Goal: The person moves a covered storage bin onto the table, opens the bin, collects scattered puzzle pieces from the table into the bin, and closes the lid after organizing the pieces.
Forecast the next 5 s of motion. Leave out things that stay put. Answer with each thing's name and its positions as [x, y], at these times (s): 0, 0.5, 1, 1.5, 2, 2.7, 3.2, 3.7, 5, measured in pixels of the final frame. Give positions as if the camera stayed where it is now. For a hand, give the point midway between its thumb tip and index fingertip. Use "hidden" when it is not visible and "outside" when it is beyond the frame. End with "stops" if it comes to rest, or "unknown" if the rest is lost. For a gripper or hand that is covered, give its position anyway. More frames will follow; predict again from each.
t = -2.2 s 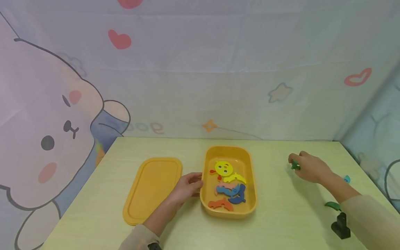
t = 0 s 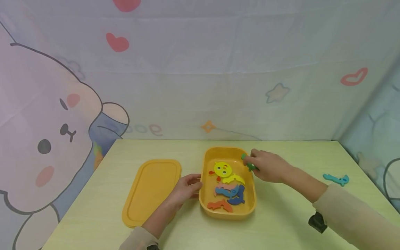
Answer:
green puzzle piece: [249, 163] [240, 170] [233, 177] [231, 182] [234, 207] stops
right hand: [245, 166] [238, 174] [233, 180] [231, 185] [227, 186] [235, 179] [250, 167] [267, 165] [301, 186]

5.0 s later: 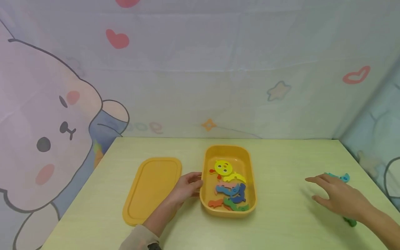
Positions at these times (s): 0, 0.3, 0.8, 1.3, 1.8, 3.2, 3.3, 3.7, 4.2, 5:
dark green puzzle piece: [336, 205] [336, 205] [336, 205] [335, 204] [331, 203] [319, 194] [317, 192] [309, 182] [297, 170] [273, 164]
right hand: [301, 185] [308, 190] [318, 197] [321, 201] [318, 200] [309, 190] [307, 188] [299, 178] [287, 168] [267, 163]

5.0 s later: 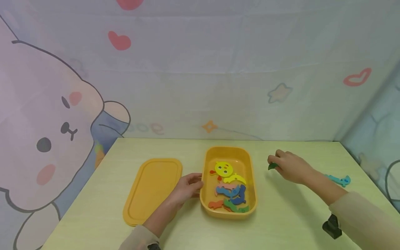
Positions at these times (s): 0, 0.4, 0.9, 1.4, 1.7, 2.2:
dark green puzzle piece: [273, 166] [263, 161] [250, 155] [242, 155] [238, 155] [233, 155]
right hand: [267, 165] [258, 160] [245, 155] [237, 154] [234, 155] [230, 154]

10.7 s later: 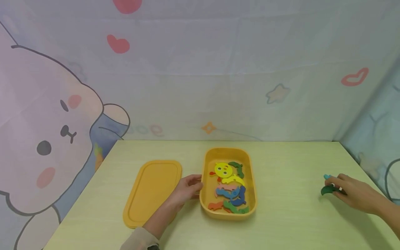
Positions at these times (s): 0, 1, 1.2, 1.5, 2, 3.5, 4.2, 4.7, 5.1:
dark green curved puzzle piece: [330, 189] [304, 175] [298, 172] [291, 169] [279, 163] [237, 162] [229, 169] [236, 186] [236, 186]
right hand: [318, 185] [295, 174] [290, 171] [283, 168] [271, 162] [235, 161] [225, 169] [223, 170] [223, 165]

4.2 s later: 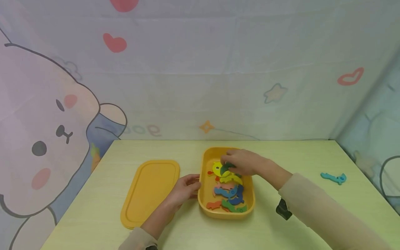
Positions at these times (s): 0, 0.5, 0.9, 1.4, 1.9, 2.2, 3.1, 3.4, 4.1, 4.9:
dark green curved puzzle piece: [227, 167] [234, 183] stops
right hand: [223, 167] [222, 168] [221, 163] [229, 159] [245, 153] [257, 151] [293, 154] [301, 158] [310, 169] [314, 175]

